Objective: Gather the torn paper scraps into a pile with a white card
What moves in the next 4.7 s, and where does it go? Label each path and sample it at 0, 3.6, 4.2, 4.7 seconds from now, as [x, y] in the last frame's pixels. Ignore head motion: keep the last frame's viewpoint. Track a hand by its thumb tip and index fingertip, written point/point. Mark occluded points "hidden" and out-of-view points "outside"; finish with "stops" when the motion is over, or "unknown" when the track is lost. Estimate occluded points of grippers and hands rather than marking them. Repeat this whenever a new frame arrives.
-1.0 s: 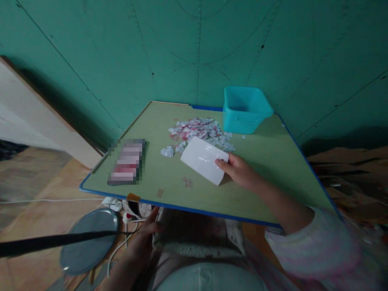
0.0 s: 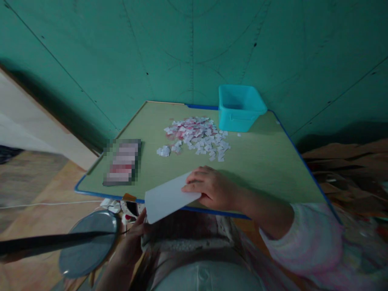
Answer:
white plastic card: [172, 196] [185, 192] [188, 179] [189, 176]
cloth-lined wicker basket: [188, 230] [195, 231] [200, 236] [201, 235]
left hand: [154, 230]/[153, 208] [158, 226]/[160, 203] [157, 237]/[162, 209] [163, 238]/[155, 206]
right hand: [195, 194]/[184, 193] [200, 190]/[201, 189] [203, 176]/[201, 174] [203, 173]/[202, 172]

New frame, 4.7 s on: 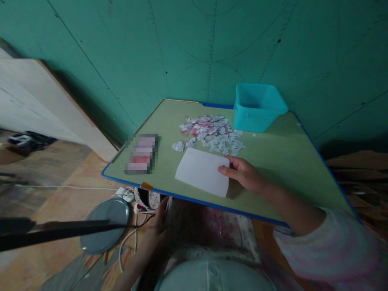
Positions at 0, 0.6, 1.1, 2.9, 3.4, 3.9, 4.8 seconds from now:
white plastic card: [203, 171] [207, 167] [216, 152] [221, 150] [214, 151] [218, 150] [203, 167]
cloth-lined wicker basket: [210, 231] [210, 231] hidden [188, 220] stops
pink paper scrap: hidden hidden hidden [192, 156] [187, 161] [184, 179] [181, 186]
right hand: [217, 170]/[216, 169] [221, 163]/[218, 162] [231, 150]/[229, 148] [231, 151]/[229, 146] [224, 155]/[222, 150] [227, 153]/[226, 149] [215, 170]/[213, 167]

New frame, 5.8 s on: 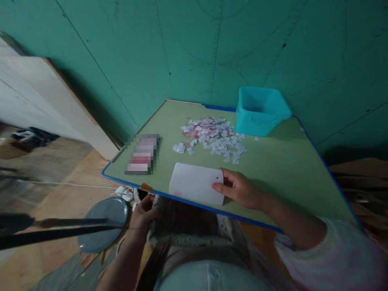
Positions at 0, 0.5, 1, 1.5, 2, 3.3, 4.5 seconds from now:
white plastic card: [196, 184] [196, 184] [217, 147] [230, 151] [228, 162] [225, 174] [226, 166]
few white paper scraps: hidden hidden hidden [200, 159] [195, 170] stops
right hand: [212, 187]/[208, 183] [213, 187]/[212, 186] [227, 153]/[226, 149] [239, 152]/[237, 148] [240, 158]/[238, 156] [236, 168]/[233, 165] [239, 164]/[237, 160]

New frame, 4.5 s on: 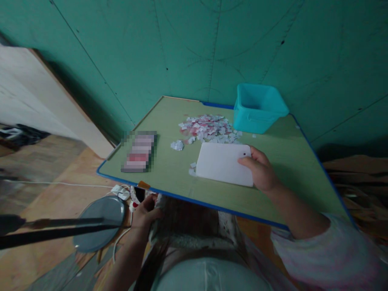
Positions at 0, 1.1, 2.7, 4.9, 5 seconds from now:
white plastic card: [224, 163] [215, 170] [193, 191] [226, 153] [221, 155]
right hand: [238, 161]/[235, 157] [227, 168]/[224, 164] [211, 194]/[209, 191] [237, 155]/[235, 152] [231, 160]/[231, 157]

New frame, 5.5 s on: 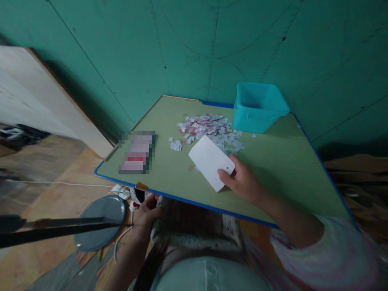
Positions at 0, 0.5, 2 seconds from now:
white plastic card: [212, 162] [223, 149] [201, 176]
right hand: [220, 171]/[226, 170] [229, 158]/[235, 158] [216, 179]/[215, 172]

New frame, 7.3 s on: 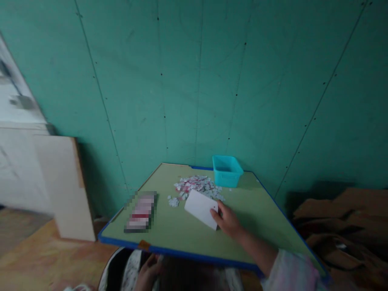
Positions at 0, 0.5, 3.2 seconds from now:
white plastic card: [202, 209] [201, 205] [200, 194]
cloth-lined wicker basket: [200, 275] outside [194, 285]
left hand: [161, 264]/[161, 260] [156, 278]/[155, 276] [157, 277]/[157, 269]
right hand: [211, 210]/[212, 212] [210, 209]/[213, 207] [208, 194]/[210, 199]

